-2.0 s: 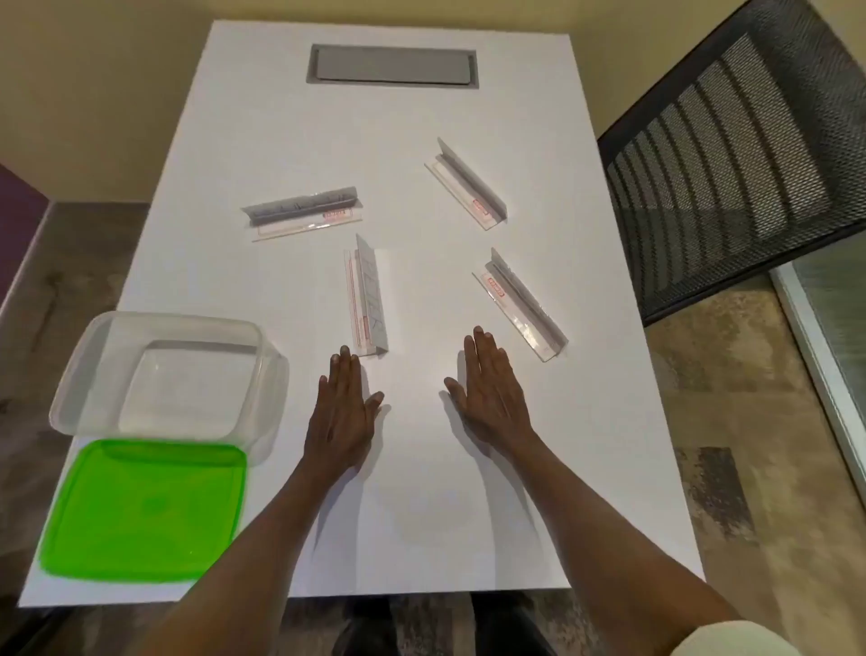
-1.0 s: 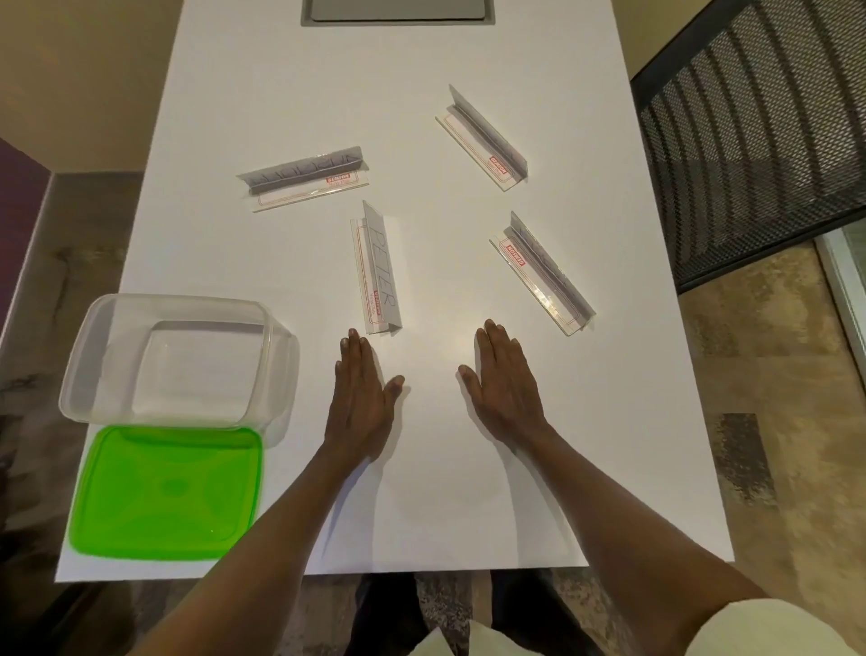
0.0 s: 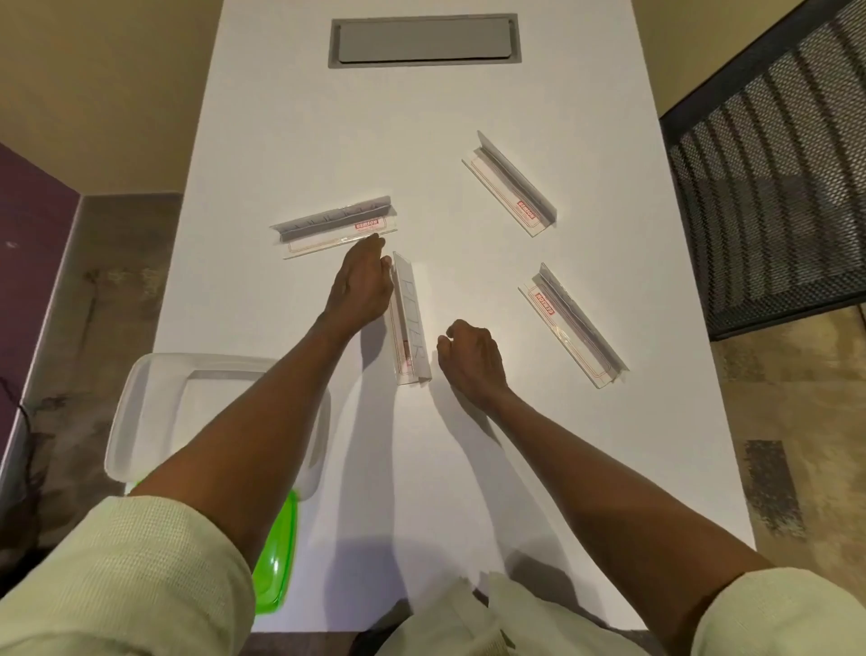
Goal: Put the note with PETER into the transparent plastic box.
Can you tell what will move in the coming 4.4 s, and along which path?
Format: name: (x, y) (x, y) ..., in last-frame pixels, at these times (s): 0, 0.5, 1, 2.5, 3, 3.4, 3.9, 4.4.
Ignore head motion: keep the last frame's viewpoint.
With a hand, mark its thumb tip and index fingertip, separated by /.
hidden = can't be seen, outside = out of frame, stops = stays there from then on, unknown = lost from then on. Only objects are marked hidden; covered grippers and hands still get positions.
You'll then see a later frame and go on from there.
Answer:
name plate labeled PETER: (407, 319) (410, 320) (408, 322) (442, 317) (438, 329) stops
left hand: (382, 259)/(378, 242) (393, 257)/(389, 246) (401, 264)/(393, 246) (377, 325)/(376, 330) (377, 346)/(368, 364) (363, 351)/(363, 357) (381, 346)/(380, 304) (382, 337)/(387, 311)
right hand: (451, 338)/(458, 343) (442, 365)/(448, 361) (427, 369)/(431, 363) (517, 319)/(513, 309) (510, 322)/(501, 323) (506, 332)/(506, 304) (507, 338)/(500, 308) (501, 335)/(500, 322)

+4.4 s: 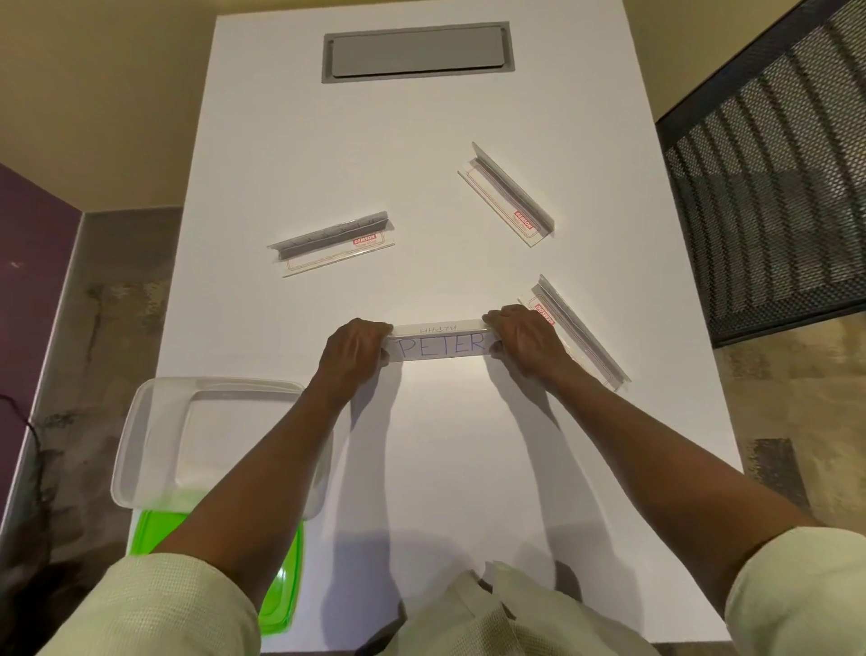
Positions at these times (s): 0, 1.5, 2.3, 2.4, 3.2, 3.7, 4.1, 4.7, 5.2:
name plate labeled PETER: (438, 341) (349, 358) (189, 459) (182, 464) (208, 474) (214, 479) (216, 482) (223, 480) (223, 480)
left hand: (382, 353)/(386, 328) (254, 349)/(273, 319) (91, 442)/(118, 414) (86, 448)/(115, 419) (139, 463)/(159, 442) (145, 455)/(163, 454) (148, 460)/(163, 455) (197, 465)/(193, 434) (248, 421)/(235, 426)
right hand: (501, 349)/(500, 335) (434, 352)/(430, 343) (270, 465)/(282, 450) (264, 470)/(275, 456) (276, 460)/(276, 451) (268, 457)/(271, 458) (263, 455)/(270, 463) (224, 461)/(254, 446) (313, 428)/(322, 452)

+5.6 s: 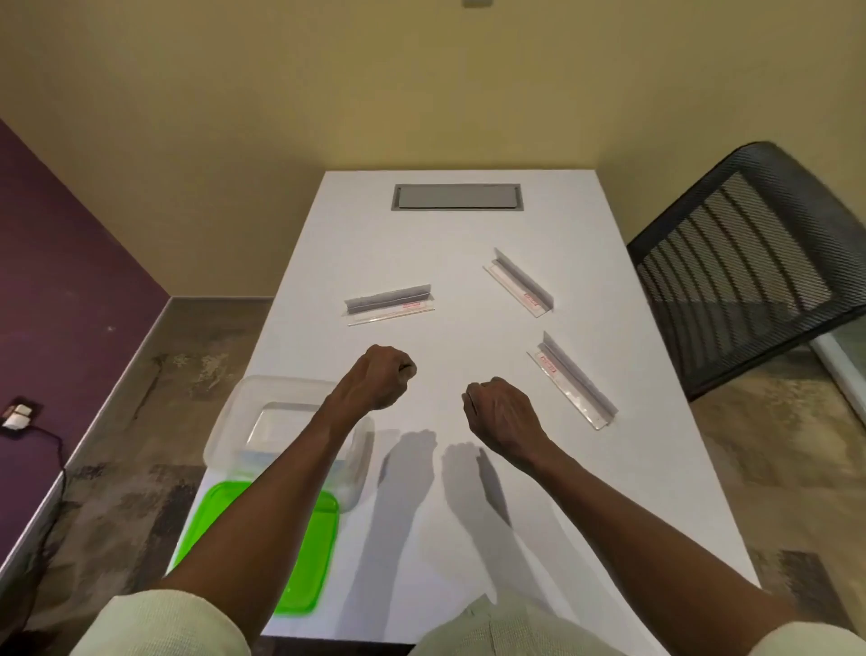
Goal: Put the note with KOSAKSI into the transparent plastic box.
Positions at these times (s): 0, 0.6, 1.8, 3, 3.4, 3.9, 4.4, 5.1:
name plate labeled KOSAKSI: (574, 381) (574, 381) (575, 376) (579, 375) (578, 346) (575, 339) (567, 349) (563, 356)
left hand: (399, 368)/(393, 378) (483, 354)/(496, 360) (542, 320)/(536, 318) (545, 328)/(540, 337) (534, 315)/(536, 323) (526, 325)/(522, 326) (519, 347)/(517, 348) (512, 358)/(512, 362)
right hand: (481, 402)/(488, 411) (600, 386)/(609, 402) (623, 392)/(624, 398) (620, 414)/(617, 417) (624, 384)/(621, 392) (634, 365)/(629, 372) (631, 368)/(632, 379) (625, 379)/(625, 388)

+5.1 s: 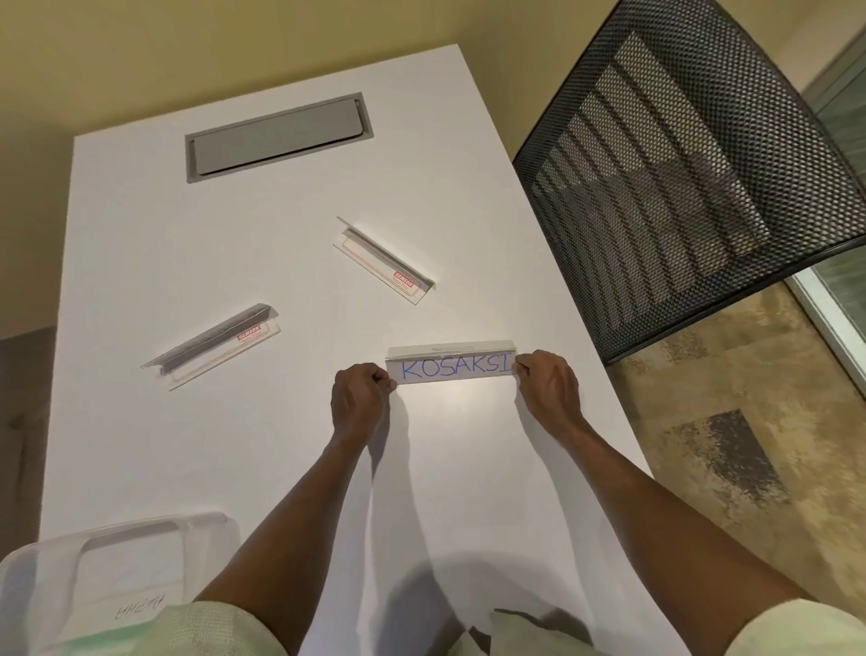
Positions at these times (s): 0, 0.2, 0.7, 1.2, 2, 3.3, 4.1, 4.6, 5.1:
name plate labeled KOSAKSI: (452, 363) (451, 363) (451, 363) (452, 364) (453, 363) (386, 428) (191, 533) (83, 595) (37, 624)
left hand: (389, 386)/(389, 392) (386, 387)/(381, 378) (386, 373)/(384, 348) (383, 367)/(393, 367) (388, 365)/(396, 361) (290, 429)/(312, 403) (97, 532)/(117, 493) outside/(15, 546) outside
right hand: (531, 371)/(533, 384) (540, 365)/(533, 375) (520, 363)/(513, 336) (519, 359)/(511, 348) (519, 354)/(510, 350) (478, 409)/(461, 388) (299, 507)/(292, 492) (199, 560)/(196, 563) (140, 582)/(143, 582)

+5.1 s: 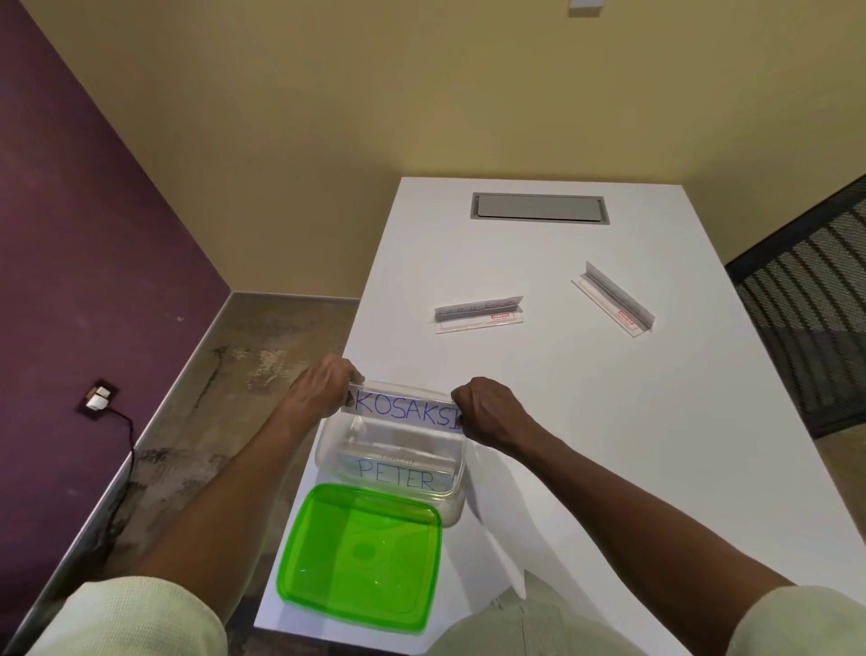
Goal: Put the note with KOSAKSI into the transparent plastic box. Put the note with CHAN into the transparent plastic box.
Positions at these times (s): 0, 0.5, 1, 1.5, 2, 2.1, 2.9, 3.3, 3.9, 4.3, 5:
name plate labeled KOSAKSI: (403, 408) (400, 422) stops
left hand: (340, 392)/(355, 377) (346, 403)/(358, 393) (347, 403)/(354, 409) (354, 406)/(360, 416) (355, 408)/(362, 414) (355, 404)/(365, 409) (422, 388)/(411, 392) (488, 373)/(484, 390) (565, 350)/(557, 347) (583, 325)/(573, 317) (577, 276)/(573, 271)
right hand: (471, 410)/(476, 409) (481, 440)/(471, 431) (466, 433)/(461, 435) (449, 421)/(449, 436) (439, 412)/(436, 431) (438, 412)/(436, 429) (511, 424)/(507, 418) (599, 425)/(599, 425) (689, 418)/(703, 409) (702, 371)/(715, 376) (671, 334)/(667, 337)

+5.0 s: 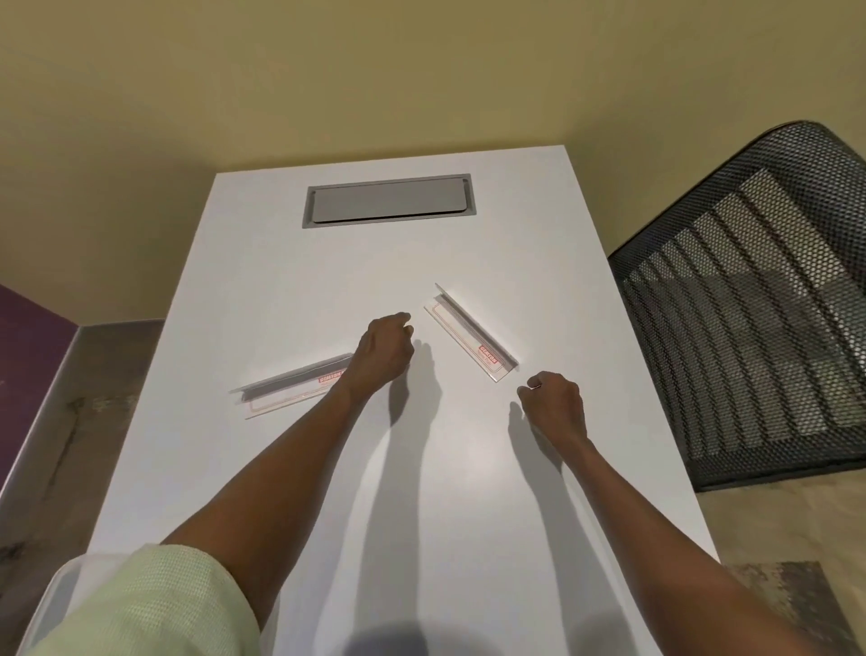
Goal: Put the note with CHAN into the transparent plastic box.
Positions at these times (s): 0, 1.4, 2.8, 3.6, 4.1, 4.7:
name plate labeled CHAN: (471, 334) (471, 335) (474, 408) (473, 415) stops
left hand: (401, 328)/(403, 315) (424, 284)/(426, 295) (416, 425)/(407, 413) (411, 434)/(407, 420) (405, 425)/(406, 395) (414, 421)/(422, 394)
right hand: (526, 392)/(525, 391) (516, 357)/(511, 374) (545, 422)/(549, 436) (544, 436)/(560, 444) (551, 423)/(544, 392) (538, 437)/(529, 407)

